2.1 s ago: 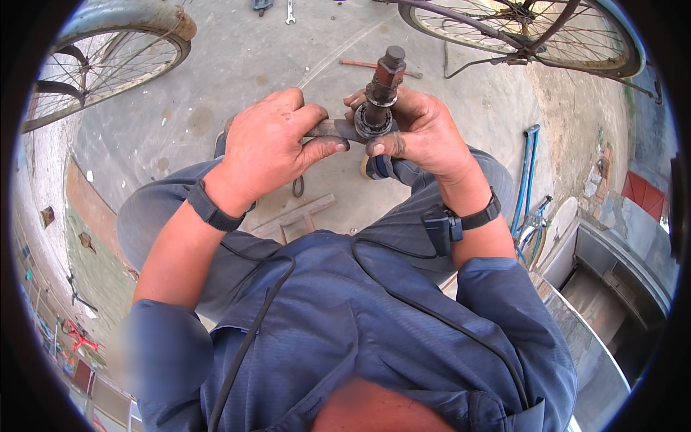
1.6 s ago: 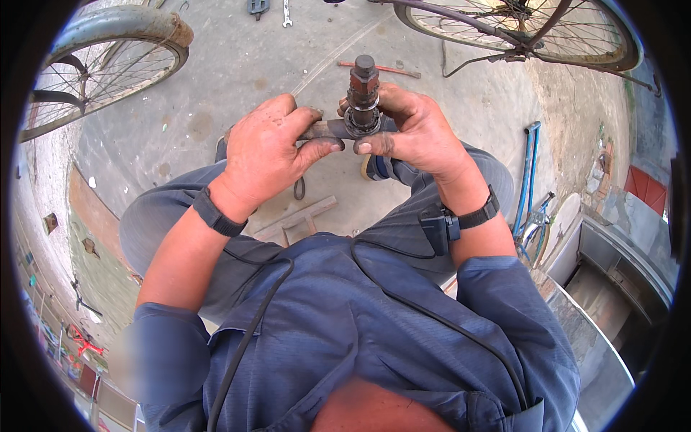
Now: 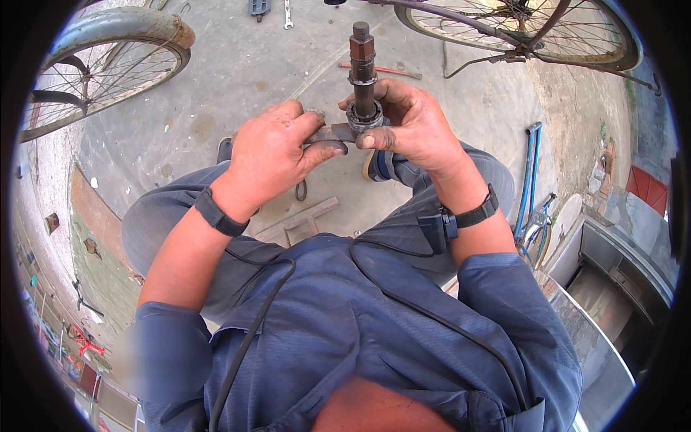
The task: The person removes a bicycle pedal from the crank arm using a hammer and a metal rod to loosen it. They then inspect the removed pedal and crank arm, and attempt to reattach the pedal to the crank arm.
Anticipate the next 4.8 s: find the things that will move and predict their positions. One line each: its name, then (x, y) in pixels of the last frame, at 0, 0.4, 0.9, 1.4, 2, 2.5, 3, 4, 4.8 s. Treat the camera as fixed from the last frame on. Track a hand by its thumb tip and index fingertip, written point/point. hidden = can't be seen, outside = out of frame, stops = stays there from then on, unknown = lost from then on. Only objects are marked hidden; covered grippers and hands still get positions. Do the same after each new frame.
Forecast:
crank arm with axle and pedal: (364, 113) (363, 110) (359, 108) (355, 110) (349, 110) (349, 110) (350, 105) stops
right hand: (358, 149)/(351, 105) (355, 142)/(352, 103) (361, 128)/(346, 102) (359, 131)/(340, 95) (346, 139)/(340, 95) (350, 135)/(337, 97) (370, 99)/(339, 91) (360, 98)/(342, 83) (354, 112)/(345, 75)

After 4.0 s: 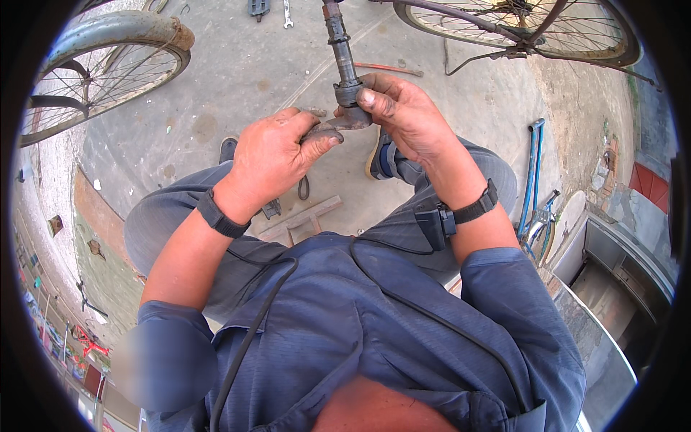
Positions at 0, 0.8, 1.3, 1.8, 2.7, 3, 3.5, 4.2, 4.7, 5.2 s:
crank arm with axle and pedal: (349, 97) (351, 99) (353, 102) (355, 105) (355, 110) (356, 112) (356, 115) (355, 125) (351, 133) (348, 135)
left hand: (335, 143)/(316, 127) (333, 144)/(310, 126) (335, 145)/(312, 125) (338, 149)/(315, 125) (342, 153)/(318, 129) (343, 153)/(317, 128) (341, 151)/(317, 124) (324, 141)/(313, 123) (324, 145)/(317, 118) (321, 140)/(313, 116)
right hand: (359, 97)/(341, 82) (354, 111)/(344, 74) (368, 111)/(343, 75) (379, 109)/(339, 86) (368, 127)/(345, 85) (368, 133)/(349, 87) (368, 148)/(351, 94) (360, 162)/(355, 103) (359, 170)/(353, 113) (358, 172)/(349, 118)

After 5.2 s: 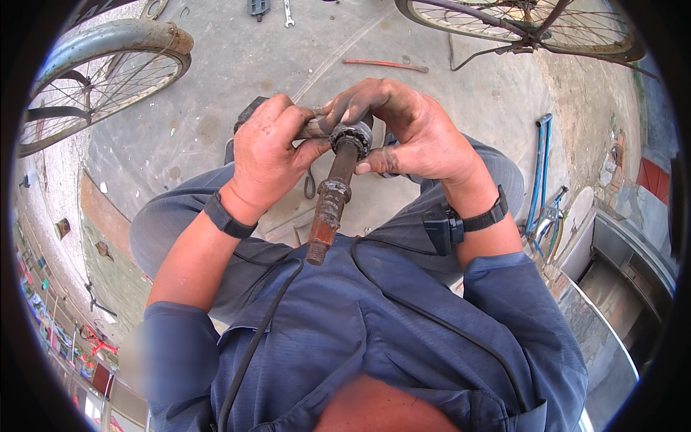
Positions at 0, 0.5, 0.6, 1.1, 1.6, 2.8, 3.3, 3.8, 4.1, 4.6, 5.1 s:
crank arm with axle and pedal: (350, 138) (349, 134) (349, 132) (355, 103) (352, 101) (351, 97) (349, 96) (348, 100) (346, 102) (347, 101) (353, 95)
left hand: (323, 142)/(314, 118) (322, 143)/(311, 120) (323, 143)/(312, 121) (336, 141)/(312, 125) (336, 141)/(308, 125) (339, 143)/(314, 130) (335, 143)/(316, 130) (341, 146)/(323, 133) (341, 146)/(326, 134) (341, 145)/(325, 133) (339, 137)/(318, 127)
right hand: (360, 176)/(348, 122) (362, 170)/(341, 118) (361, 166)/(337, 113) (349, 134)/(347, 76) (363, 116)/(343, 79) (357, 96)/(338, 93) (356, 99)/(339, 93) (352, 103)/(338, 100) (349, 107)/(338, 102) (356, 96)/(338, 97) (368, 85)/(342, 93)

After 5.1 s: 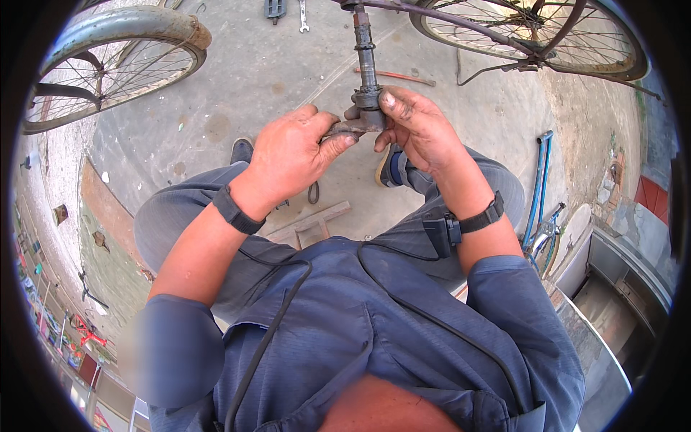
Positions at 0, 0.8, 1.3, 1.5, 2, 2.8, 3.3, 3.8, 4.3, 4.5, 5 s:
left hand: (352, 142)/(331, 131) (338, 131)/(330, 114) (343, 135)/(327, 118) (342, 135)/(327, 118) (342, 136)/(328, 118) (340, 137)/(333, 123) (346, 137)/(334, 128) (347, 139)/(336, 128) stops
right hand: (384, 94)/(358, 100) (371, 105)/(361, 77) (369, 107)/(362, 85) (370, 106)/(362, 84) (370, 105)/(361, 77) (377, 94)/(363, 95) (378, 89)/(364, 100) (379, 90)/(363, 102) stops

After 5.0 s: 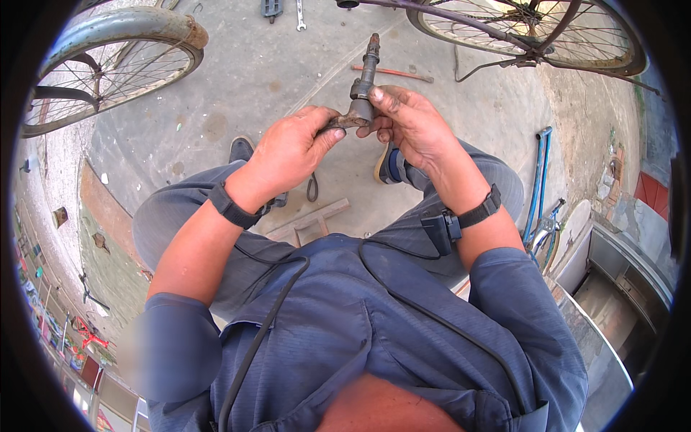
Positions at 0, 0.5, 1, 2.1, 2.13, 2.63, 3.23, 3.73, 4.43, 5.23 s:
left hand: (341, 133)/(336, 123) (341, 133)/(337, 123) (341, 133)/(337, 122) (341, 132)/(336, 122) (341, 132)/(336, 122) (340, 139)/(338, 124) (332, 151)/(333, 125) (331, 153)/(331, 127) unknown
right hand: (373, 88)/(359, 102) (373, 90)/(358, 101) (373, 91)/(359, 102) (375, 87)/(359, 101) (375, 87)/(359, 101) (364, 102)/(353, 105) (369, 93)/(366, 99) (370, 91)/(367, 99) (368, 93)/(365, 101) (375, 88)/(370, 100)

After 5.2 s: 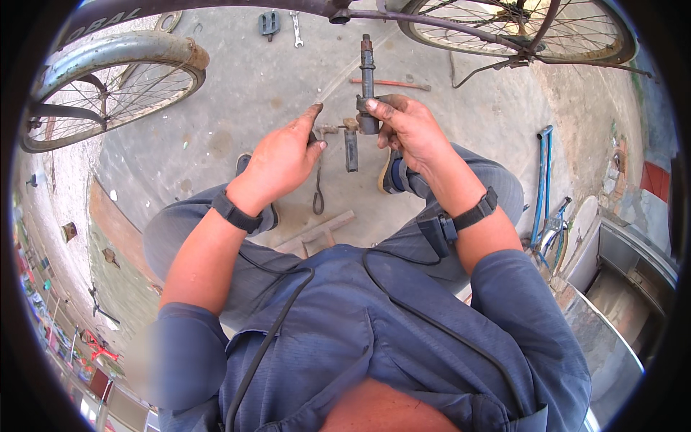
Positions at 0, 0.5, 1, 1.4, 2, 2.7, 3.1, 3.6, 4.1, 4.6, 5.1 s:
crank arm with axle and pedal: (367, 110) (402, 105) (415, 107) (431, 100) (452, 104) (466, 135) (465, 135) (463, 128) (462, 97) (398, 124) (377, 129)
left hand: (317, 145)/(315, 107) (353, 77)/(329, 44) (330, 64)/(315, 51) (309, 79)/(297, 71) (317, 109)/(310, 97) (343, 149)/(338, 143) (341, 148)/(335, 141) (339, 138)/(339, 133) (294, 99)/(293, 81) (342, 119)/(342, 98) (328, 114)/(333, 93)
right hand: (369, 101)/(366, 113) (411, 97)/(399, 109) (425, 100)/(411, 113) (438, 91)/(428, 99) (461, 93)/(451, 98) (462, 137)/(468, 134) (462, 140)/(466, 135) (461, 128)/(464, 128) (467, 93)/(461, 91) (396, 138)/(396, 108) (380, 149)/(375, 108)

